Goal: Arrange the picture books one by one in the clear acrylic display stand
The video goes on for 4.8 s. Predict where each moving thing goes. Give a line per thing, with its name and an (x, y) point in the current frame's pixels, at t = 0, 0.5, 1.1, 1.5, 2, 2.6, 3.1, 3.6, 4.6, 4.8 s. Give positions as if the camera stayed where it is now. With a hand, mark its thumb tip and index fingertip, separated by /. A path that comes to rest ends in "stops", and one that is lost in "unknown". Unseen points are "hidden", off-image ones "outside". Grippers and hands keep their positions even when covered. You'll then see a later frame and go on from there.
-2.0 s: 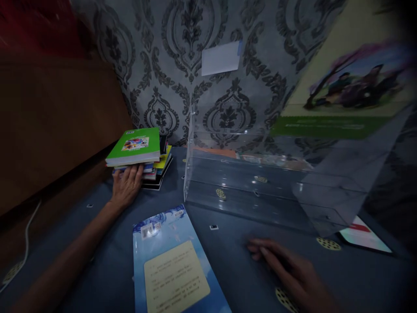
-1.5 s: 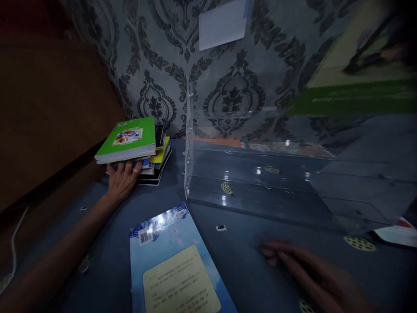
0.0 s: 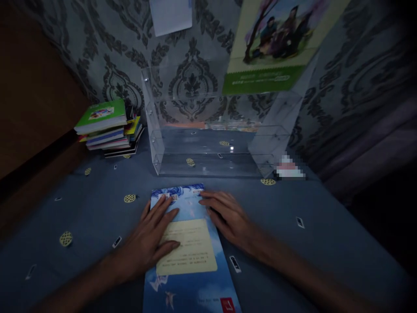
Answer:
blue fairy-tale picture book: (186, 243) (189, 236) (189, 236) (189, 236) (189, 236) (189, 236) (189, 236) (187, 241) (207, 291) (196, 219)
left hand: (174, 239)/(180, 209) (178, 222)/(184, 210) (178, 212)/(186, 198) (203, 227)/(212, 208) outside outside outside outside/(168, 301) outside/(150, 286) (130, 240)/(144, 229)
right hand: (208, 209)/(196, 203) (190, 205)/(175, 194) (214, 195)/(207, 184) (214, 197)/(207, 186) (213, 196)/(207, 185) outside/(194, 279) outside outside outside/(226, 282) (240, 266)/(237, 267)

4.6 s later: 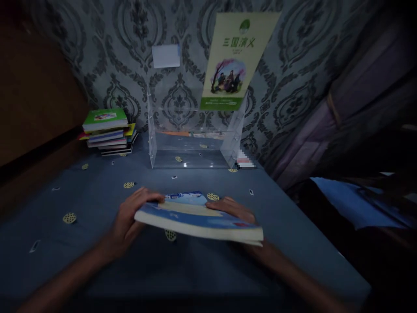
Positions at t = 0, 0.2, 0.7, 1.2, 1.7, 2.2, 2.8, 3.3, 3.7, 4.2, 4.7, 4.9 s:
blue fairy-tale picture book: (194, 216) (186, 180) (179, 208) (176, 209) (178, 206) (178, 206) (178, 206) (178, 206) (178, 206) (178, 206) (177, 204) (168, 202)
left hand: (147, 215)/(162, 203) (150, 179)/(154, 183) (152, 189)/(153, 185) (161, 183)/(164, 179) (159, 183)/(164, 179) (161, 183)/(164, 180) (159, 185)/(165, 179) (155, 214)/(165, 207) (158, 220)/(166, 217) (192, 193)/(196, 194) (204, 230)/(214, 219) (198, 236)/(192, 236)
right hand: (217, 221)/(204, 206) (210, 189)/(210, 200) (195, 190)/(205, 201) (179, 176)/(185, 185) (168, 188)/(165, 188) (180, 184)/(175, 177) (189, 183)/(182, 176) (189, 183)/(183, 176) (191, 180)/(184, 172) (192, 176)/(184, 169) (192, 175)/(184, 170) (195, 174)/(188, 170)

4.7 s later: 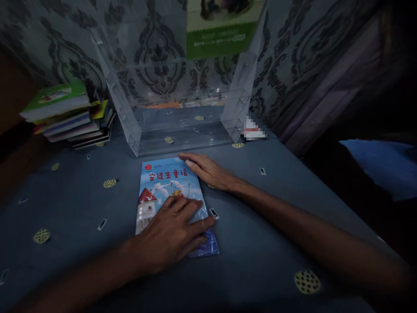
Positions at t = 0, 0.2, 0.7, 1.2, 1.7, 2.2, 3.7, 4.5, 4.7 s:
blue fairy-tale picture book: (171, 200) (160, 200) (143, 205) (146, 202) (148, 203) (149, 202) (155, 194) (152, 191) (152, 191)
left hand: (206, 235)/(218, 219) (199, 245)/(190, 246) (178, 212)/(178, 203) (179, 208)/(179, 203) (179, 206)/(178, 205) (180, 207)/(178, 204) (149, 190)/(147, 176) (169, 240)/(176, 221) (169, 237)/(176, 220)
right hand: (186, 163)/(176, 157) (189, 161)/(180, 157) (203, 170)/(189, 171) (211, 168)/(195, 169) (217, 166)/(198, 167) (212, 174)/(195, 177) (177, 165)/(171, 159) (183, 200)/(173, 196) (187, 213)/(173, 208)

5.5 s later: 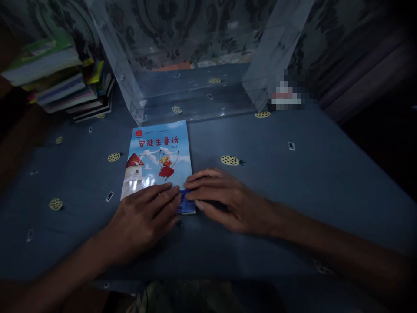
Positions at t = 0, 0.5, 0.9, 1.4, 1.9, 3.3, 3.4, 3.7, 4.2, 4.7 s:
blue fairy-tale picture book: (159, 163) (159, 163) (159, 163) (159, 163) (159, 163) (159, 163) (159, 163) (154, 170) (157, 167) (163, 183)
left hand: (176, 212)/(182, 199) (143, 224)/(165, 207) (121, 225)/(132, 210) (135, 174)/(143, 159) (175, 147)/(181, 134) (145, 155)/(140, 139) (142, 153)/(138, 138) (127, 144)/(124, 133) (130, 146)/(131, 137) (133, 148)/(135, 137)
right hand: (197, 202)/(182, 204) (195, 215)/(183, 213) (194, 216)/(182, 213) (194, 215)/(182, 213) (195, 215)/(182, 213) (190, 203)/(182, 188) (186, 199)/(180, 182) (184, 196)/(177, 179) (196, 171)/(194, 142) (200, 181)/(188, 166)

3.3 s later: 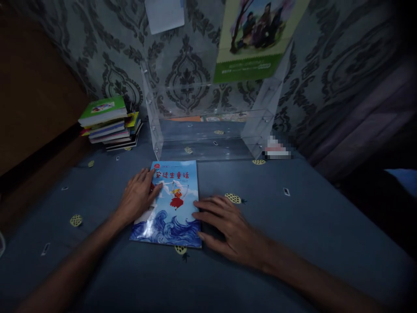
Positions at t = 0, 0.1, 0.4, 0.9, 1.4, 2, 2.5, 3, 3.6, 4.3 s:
blue fairy-tale picture book: (170, 199) (170, 199) (169, 199) (172, 196) (177, 211) (177, 230) (168, 222) (164, 232) (160, 235) (159, 229)
left hand: (161, 184)/(158, 171) (159, 182)/(157, 170) (150, 174)/(147, 164) (152, 176)/(154, 169) (156, 178)/(158, 170) (171, 185)/(170, 179) (166, 188)/(170, 181) (202, 236)/(197, 213) (190, 222)/(188, 229) (194, 261)/(192, 227)
right hand: (198, 233)/(191, 218) (194, 229)/(189, 212) (192, 226)/(187, 209) (204, 204)/(203, 179) (208, 212)/(198, 199) (221, 221)/(208, 204) (215, 204)/(210, 199) (210, 208)/(199, 199) (212, 208)/(203, 199) (206, 217)/(200, 201)

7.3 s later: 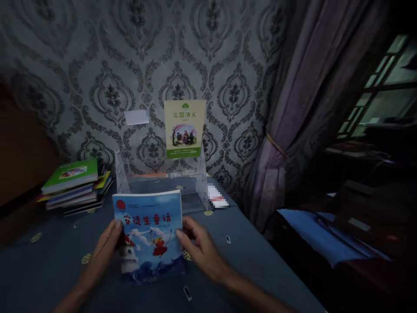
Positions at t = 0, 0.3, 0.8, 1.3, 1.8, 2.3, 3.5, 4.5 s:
blue fairy-tale picture book: (150, 237) (151, 236) (175, 199) (171, 217) (170, 215) (170, 215) (172, 213) (184, 284)
left hand: (124, 221)/(131, 217) (127, 248)/(134, 235) (160, 213)/(163, 202) (164, 239)/(160, 238) (166, 244)/(161, 244) (167, 244)/(162, 244) (163, 241)/(163, 239) (152, 251)/(166, 239)
right hand: (176, 231)/(175, 234) (173, 237)/(170, 239) (194, 206)/(193, 205) (195, 223)/(192, 220) (197, 230)/(194, 229) (196, 230)/(193, 226) (196, 230)/(193, 224) (187, 251)/(173, 251)

